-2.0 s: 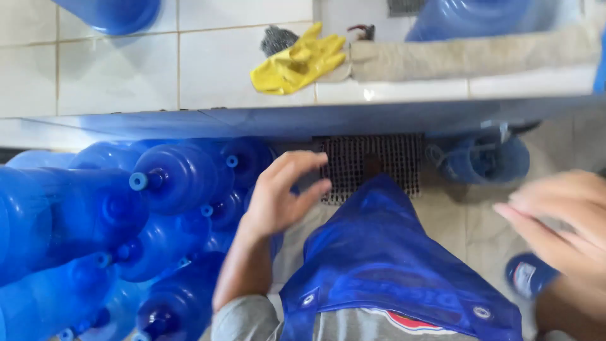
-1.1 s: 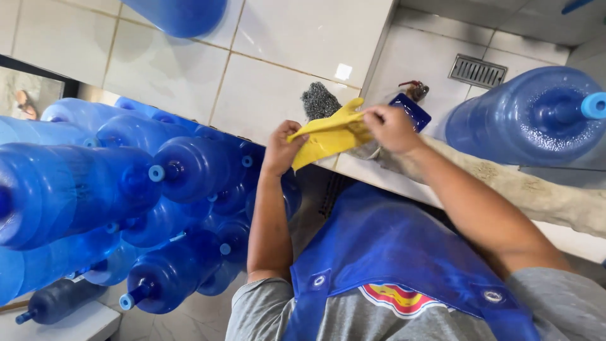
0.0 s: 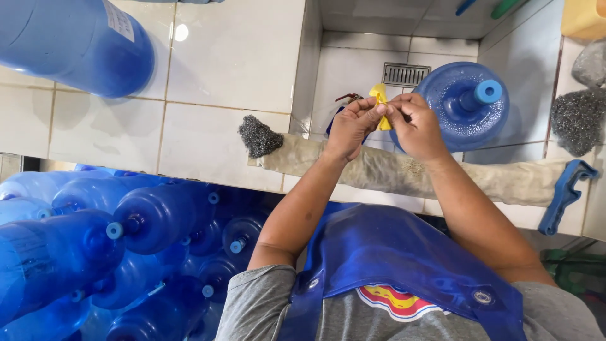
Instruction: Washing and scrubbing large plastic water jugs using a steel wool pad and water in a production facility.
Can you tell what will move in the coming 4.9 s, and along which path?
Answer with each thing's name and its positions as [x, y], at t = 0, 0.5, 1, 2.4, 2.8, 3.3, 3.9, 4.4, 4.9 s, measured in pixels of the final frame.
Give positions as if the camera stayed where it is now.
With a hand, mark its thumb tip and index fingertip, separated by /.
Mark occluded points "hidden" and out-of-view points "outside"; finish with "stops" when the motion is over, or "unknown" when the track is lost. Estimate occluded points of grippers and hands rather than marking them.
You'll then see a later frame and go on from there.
yellow rubber glove: [380, 104] [381, 115] [380, 120] [346, 84] [351, 94] [390, 90] [373, 86] [383, 69] [371, 69]
left hand: [381, 107]/[376, 101] [378, 109]/[379, 109] [376, 102]/[379, 100] [346, 107]/[352, 106] [354, 101]/[355, 105] [395, 68]/[405, 65] [386, 94]/[386, 99] [394, 52]/[397, 37] [399, 61]/[392, 45]
right hand: [387, 106]/[384, 110] [400, 105]/[395, 111] [388, 108]/[391, 110] [349, 129]/[354, 122] [364, 113]/[368, 110] [369, 113]/[376, 112] [394, 103]/[392, 93] [374, 113]/[383, 96] [379, 91]/[378, 82]

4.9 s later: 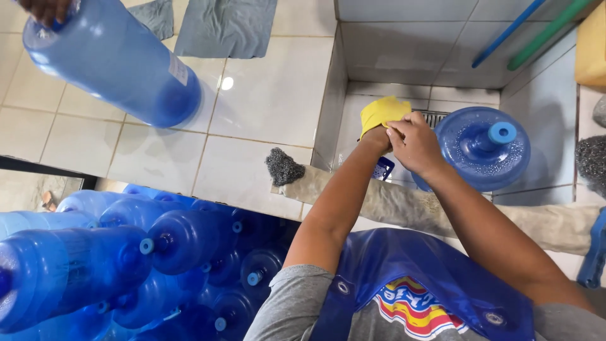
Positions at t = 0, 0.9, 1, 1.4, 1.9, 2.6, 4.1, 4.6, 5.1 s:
yellow rubber glove: [384, 113] [398, 103] [394, 105] [373, 107] [369, 101] [396, 91] [385, 90] [386, 93] [388, 107]
left hand: [411, 107]/[404, 94] [398, 76]/[410, 78] [394, 71]/[405, 73] [401, 81]/[377, 87] [374, 85]/[375, 81] [376, 70]/[398, 59] [401, 71]/[398, 52] [398, 58]/[396, 69] [382, 71]/[394, 61]
right hand: [388, 130]/[388, 123] [409, 117]/[404, 110] [402, 121]/[398, 116] [384, 124]/[401, 113] [371, 130]/[372, 117] [406, 121]/[414, 114] [370, 123]/[368, 116] [398, 123]/[395, 119] [382, 160]/[386, 161]

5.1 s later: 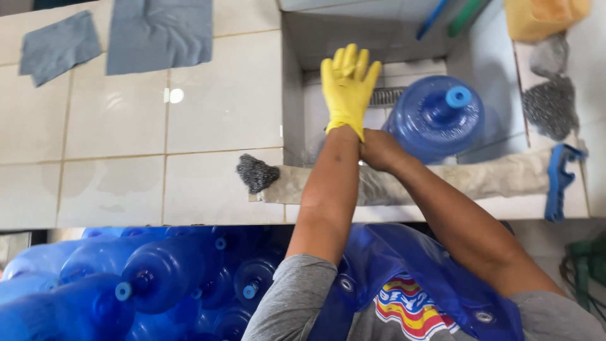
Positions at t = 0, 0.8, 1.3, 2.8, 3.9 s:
steel wool pad: [257, 173] [257, 173] [257, 173] [254, 174] [377, 137]
small dark blue square tub: [348, 149] [348, 149] [341, 153] [319, 165] [319, 165]
yellow rubber glove: [347, 91] [251, 182] [254, 189] [229, 192] [340, 149]
left hand: [335, 56]/[344, 44] [254, 154]/[240, 148] [267, 168]/[235, 164] [237, 174]/[233, 158] [377, 140]/[369, 126]
right hand: [353, 145]/[357, 145] [393, 163]/[387, 160] [356, 156]/[364, 140] [417, 168]/[418, 155] [394, 149]/[394, 145]

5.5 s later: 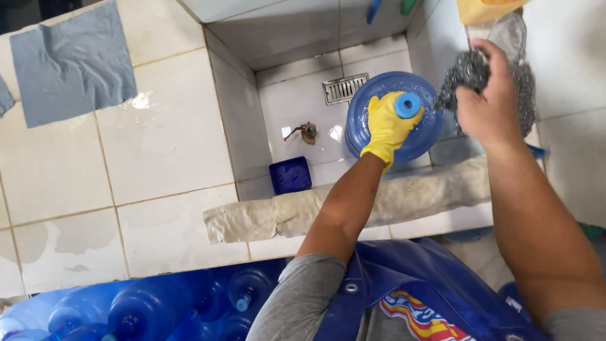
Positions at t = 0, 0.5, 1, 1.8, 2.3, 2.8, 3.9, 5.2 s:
steel wool pad: [464, 79] [417, 52] [364, 23] [505, 25] [422, 74] [358, 111] [368, 126] [503, 16]
large blue water jug: [395, 117] [347, 97] [330, 82] [372, 132] [356, 123] [367, 123] [358, 123] [363, 130]
yellow rubber glove: [388, 126] [282, 148] [272, 143] [362, 143] [349, 127] [348, 135] [341, 138] [340, 143]
left hand: [423, 107]/[413, 102] [277, 101]/[269, 105] [272, 101]/[255, 99] [390, 134]/[384, 112] [383, 116]/[365, 98] [379, 127]/[363, 100] [374, 136]/[346, 103] [380, 135]/[351, 105]

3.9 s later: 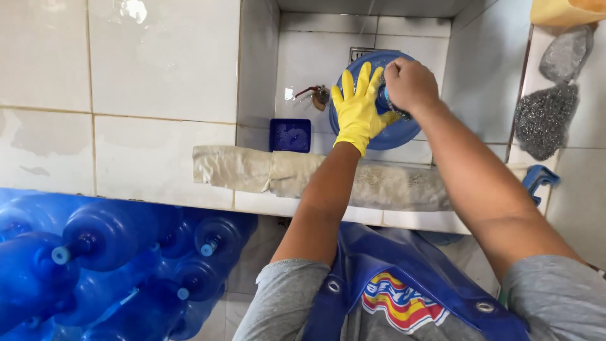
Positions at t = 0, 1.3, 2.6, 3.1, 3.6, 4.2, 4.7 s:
steel wool pad: [398, 102] [592, 19] [401, 90] [436, 88] [436, 91] [436, 95] [404, 129]
large blue water jug: [377, 100] [390, 102] [388, 109] [389, 111] [385, 110] [389, 112] [389, 113]
yellow rubber glove: [361, 109] [361, 113] [369, 108] [364, 113] [364, 116] [367, 120] [366, 121]
left hand: [396, 116]/[380, 72] [405, 116]/[386, 74] [378, 97]/[389, 72] [406, 126]/[376, 72] [400, 125]/[374, 77] [411, 122]/[373, 77] [385, 130]/[375, 82]
right hand: [389, 74]/[386, 77] outside [381, 108]/[387, 110] [436, 64]/[440, 53] [387, 79]/[396, 89] [449, 81]/[455, 64] [411, 84]/[411, 91]

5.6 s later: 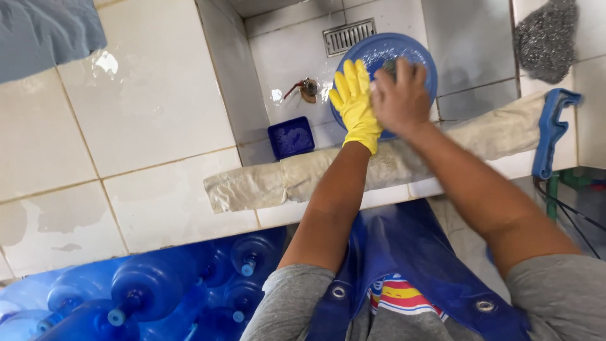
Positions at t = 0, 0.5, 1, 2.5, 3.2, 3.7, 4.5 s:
steel wool pad: [391, 70] hidden hidden hidden [446, 51] [374, 55] [403, 21]
large blue water jug: [384, 86] [382, 83] [379, 66] [367, 44] [369, 54] [369, 71] [369, 71]
yellow rubber glove: [356, 106] [389, 86] [387, 73] [374, 42] [374, 61] [350, 93] [349, 87]
left hand: [371, 96]/[358, 65] [426, 81]/[420, 66] [404, 50]/[402, 43] [392, 17]/[375, 9] [400, 36]/[376, 24] [389, 84]/[352, 44] [397, 84]/[341, 48]
right hand: [377, 82]/[380, 69] [393, 97]/[409, 62] [334, 94]/[326, 79] [319, 64]/[317, 55] [442, 61]/[439, 31] [362, 44]/[365, 39] [397, 7]/[399, 6]

